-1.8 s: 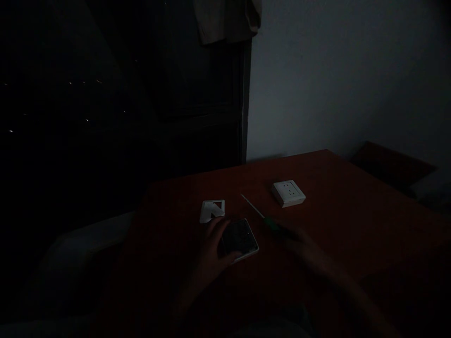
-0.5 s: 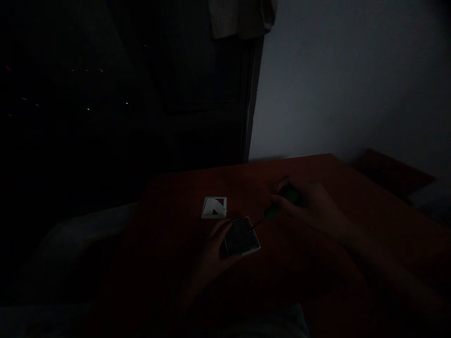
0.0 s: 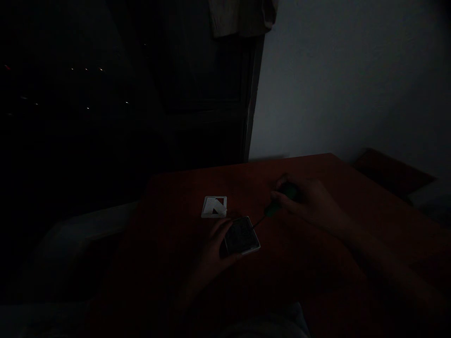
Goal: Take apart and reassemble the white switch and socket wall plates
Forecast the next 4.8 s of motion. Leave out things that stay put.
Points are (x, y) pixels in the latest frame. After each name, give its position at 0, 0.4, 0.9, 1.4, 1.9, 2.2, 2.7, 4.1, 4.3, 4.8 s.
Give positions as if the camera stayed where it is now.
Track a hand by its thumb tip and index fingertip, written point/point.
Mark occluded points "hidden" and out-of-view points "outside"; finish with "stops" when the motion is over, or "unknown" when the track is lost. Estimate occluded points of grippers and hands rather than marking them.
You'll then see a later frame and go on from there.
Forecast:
green-handled screwdriver: (273, 207) (275, 206) (274, 207) (267, 209) (263, 208) (261, 205) stops
right hand: (275, 196)/(277, 193) (276, 194)/(277, 191) (276, 195)/(277, 193) (265, 206)/(265, 198) (259, 203)/(264, 194) (261, 207)/(255, 194) (255, 203)/(257, 193) (262, 205)/(254, 185) (262, 207)/(251, 187) (258, 203)/(256, 187)

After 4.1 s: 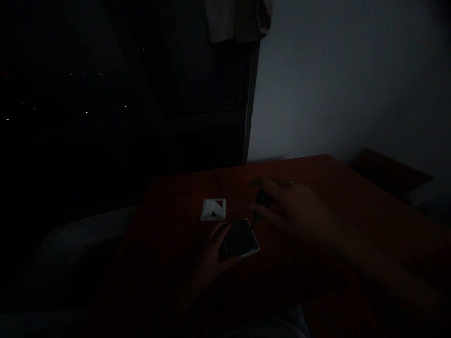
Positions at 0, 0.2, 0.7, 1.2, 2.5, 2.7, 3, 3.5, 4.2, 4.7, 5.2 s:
right hand: (261, 208)/(253, 188) (262, 209)/(249, 190) (257, 205)/(255, 189) (254, 205)/(251, 188) (252, 205)/(249, 188) (259, 210)/(243, 189) (252, 203)/(250, 185) (257, 198)/(251, 184) (259, 207)/(245, 189) (264, 208)/(244, 187) (245, 205)/(254, 195)

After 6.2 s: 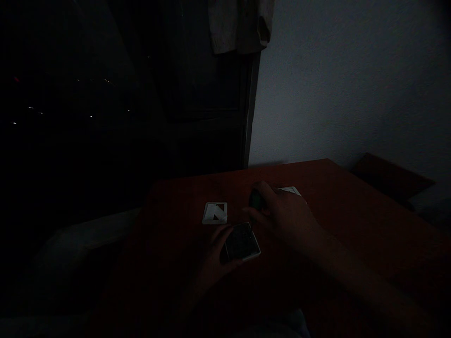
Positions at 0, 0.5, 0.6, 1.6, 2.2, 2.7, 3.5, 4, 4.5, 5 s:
green-handled screwdriver: (254, 205) (254, 203) (254, 204) (265, 223) (262, 227) stops
left hand: (238, 260)/(235, 228) (239, 260)/(236, 228) (238, 260)/(236, 229) (191, 245)/(195, 245) (208, 242)/(211, 243) (228, 239)/(234, 240) (229, 243)/(237, 239) stops
right hand: (249, 209)/(253, 195) (250, 211)/(252, 198) (249, 212)/(252, 199) (282, 224)/(280, 224) (279, 226)/(274, 230) stops

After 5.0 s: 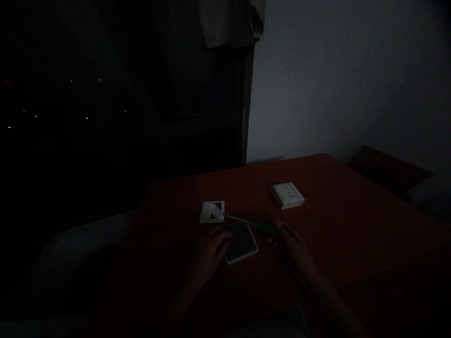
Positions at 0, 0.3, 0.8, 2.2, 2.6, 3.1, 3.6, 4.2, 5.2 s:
green-handled screwdriver: (259, 226) (259, 226) (259, 226) (256, 217) (245, 214) (231, 216) (226, 218) (225, 212) (225, 214)
left hand: (226, 241)/(234, 238) (226, 241)/(233, 238) (226, 241)/(234, 239) (233, 260)/(228, 227) stops
right hand: (278, 224)/(272, 228) (277, 223)/(272, 227) (277, 223)/(272, 227) (256, 216)/(254, 209) (238, 220)/(239, 209) (231, 223)/(223, 214) (225, 224)/(215, 211) (214, 217)/(218, 203) (224, 215)/(216, 197)

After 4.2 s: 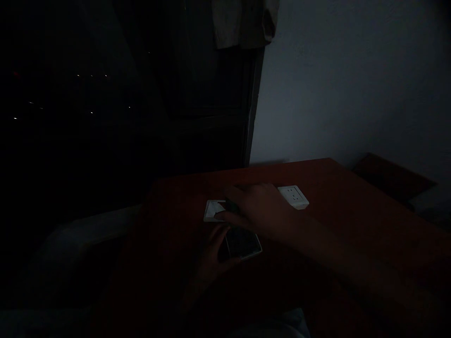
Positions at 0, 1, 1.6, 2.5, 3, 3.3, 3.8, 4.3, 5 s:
right hand: (223, 214)/(226, 201) (233, 213)/(224, 194) (224, 217)/(229, 196) (225, 220)/(226, 205) (231, 218)/(220, 195) (227, 216)/(226, 197) (231, 220)/(220, 194) (233, 219)/(222, 199) (234, 218)/(221, 194)

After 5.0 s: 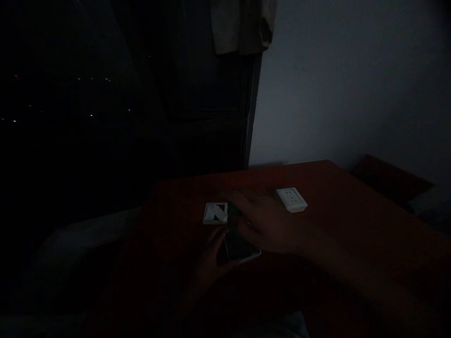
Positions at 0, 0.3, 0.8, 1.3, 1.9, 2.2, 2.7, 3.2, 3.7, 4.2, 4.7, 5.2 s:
green-handled screwdriver: (234, 215) (235, 213) (231, 215) (230, 215) (227, 216) (231, 212) (226, 218) (230, 217) (223, 218) (228, 217) (264, 210) (263, 224)
right hand: (233, 221)/(220, 197) (229, 221)/(226, 204) (224, 223)/(224, 205) (223, 219)/(224, 205) (228, 225)/(218, 207) (224, 219)/(227, 199) (223, 229)/(214, 209) (232, 227)/(219, 205) (217, 229)/(215, 206) (219, 225)/(227, 211) (277, 206)/(280, 206) (263, 229)/(260, 223)

